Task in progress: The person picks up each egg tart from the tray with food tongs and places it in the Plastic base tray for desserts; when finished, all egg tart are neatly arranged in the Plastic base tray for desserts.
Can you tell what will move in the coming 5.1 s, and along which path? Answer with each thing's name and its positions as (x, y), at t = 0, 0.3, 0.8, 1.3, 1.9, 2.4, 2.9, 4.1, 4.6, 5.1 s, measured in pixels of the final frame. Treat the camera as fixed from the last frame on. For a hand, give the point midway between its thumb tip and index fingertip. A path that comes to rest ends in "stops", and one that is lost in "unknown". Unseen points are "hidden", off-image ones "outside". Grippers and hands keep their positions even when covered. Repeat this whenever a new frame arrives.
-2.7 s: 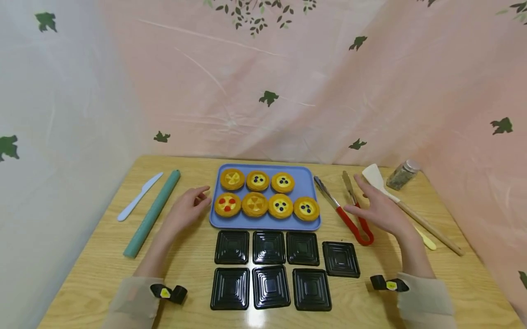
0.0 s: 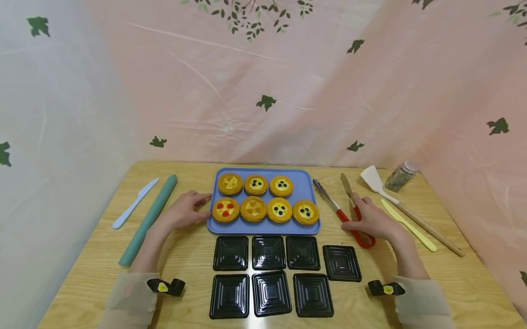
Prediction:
metal food tongs with red handles: (348, 213) (350, 213) (356, 206) (359, 197) (348, 183) (330, 174) (303, 167) (273, 174) (275, 169) (269, 169)
right hand: (345, 209) (347, 209) (357, 205) (363, 196) (354, 183) (334, 177) (307, 171) (275, 177) (275, 174) (271, 172)

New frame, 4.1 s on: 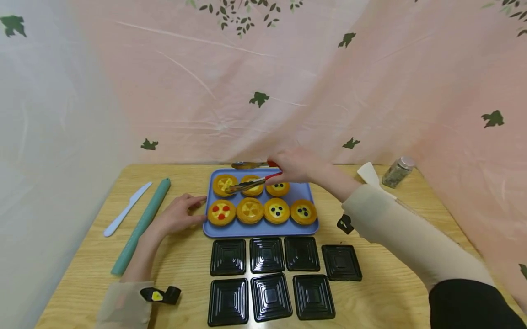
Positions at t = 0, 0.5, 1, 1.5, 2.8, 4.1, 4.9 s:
metal food tongs with red handles: (268, 173) (268, 167) (262, 167) (262, 167) (264, 166) (288, 185) (292, 211)
egg tart with yellow fruit pieces: (225, 186) (225, 186) (225, 186) (225, 186) (229, 174) (240, 184) (244, 216)
left hand: (208, 207) (215, 202) (213, 198) stops
right hand: (270, 176) (270, 172) (265, 170) (264, 170) (265, 170) (288, 189) (292, 214)

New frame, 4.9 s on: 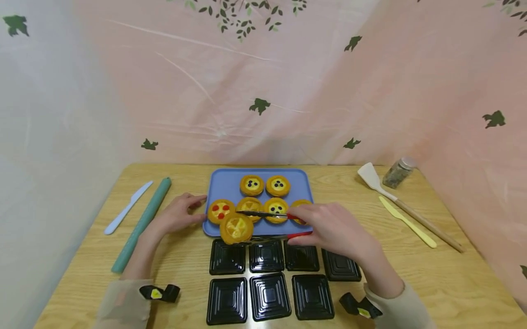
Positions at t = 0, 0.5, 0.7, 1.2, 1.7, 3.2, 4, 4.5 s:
metal food tongs with red handles: (287, 227) (282, 236) (280, 238) (279, 243) (276, 244) stops
egg tart with yellow fruit pieces: (236, 228) (231, 243) (229, 247) (229, 251) stops
right hand: (287, 230) (281, 239) (280, 242) (279, 246) (278, 248) stops

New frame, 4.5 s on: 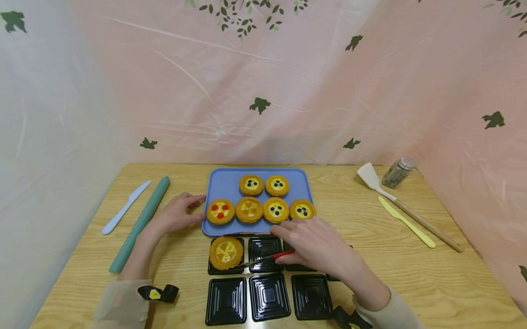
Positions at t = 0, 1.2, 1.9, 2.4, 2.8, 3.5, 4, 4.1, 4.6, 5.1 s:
metal food tongs with red handles: (274, 245) (275, 244) (294, 190) (292, 176) (291, 177) (289, 178) (288, 181) stops
right hand: (275, 249) (275, 247) (294, 195) (295, 183) (294, 182) (290, 182) (288, 184) (288, 185) (291, 190) (291, 191)

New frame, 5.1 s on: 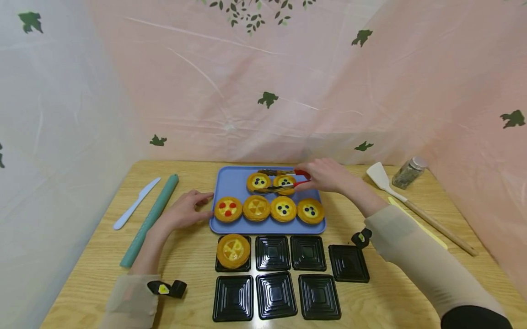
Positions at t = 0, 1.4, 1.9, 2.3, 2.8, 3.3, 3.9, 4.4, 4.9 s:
metal food tongs with red handles: (296, 179) (294, 178) (294, 177) (299, 173) (315, 183) (328, 221) (330, 233) (328, 239) (328, 242)
egg tart with three blueberries: (259, 184) (258, 183) (258, 183) (260, 176) (267, 182) (277, 217) (281, 234) (279, 243) (279, 249)
right hand: (298, 185) (296, 184) (296, 184) (299, 177) (315, 189) (328, 227) (330, 237) (328, 243) (329, 247)

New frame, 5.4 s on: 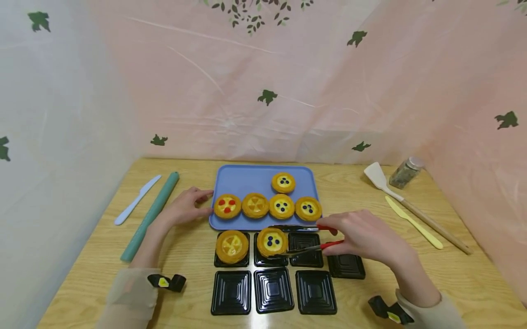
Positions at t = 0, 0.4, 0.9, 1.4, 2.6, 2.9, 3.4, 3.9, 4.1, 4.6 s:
metal food tongs with red handles: (320, 237) (320, 236) (320, 236) (319, 236) (319, 237) (319, 237) (319, 237) (320, 238) (320, 237) (330, 215)
right hand: (321, 242) (322, 242) (322, 242) (321, 242) (320, 243) (320, 243) (320, 243) (320, 244) (321, 243) (328, 219)

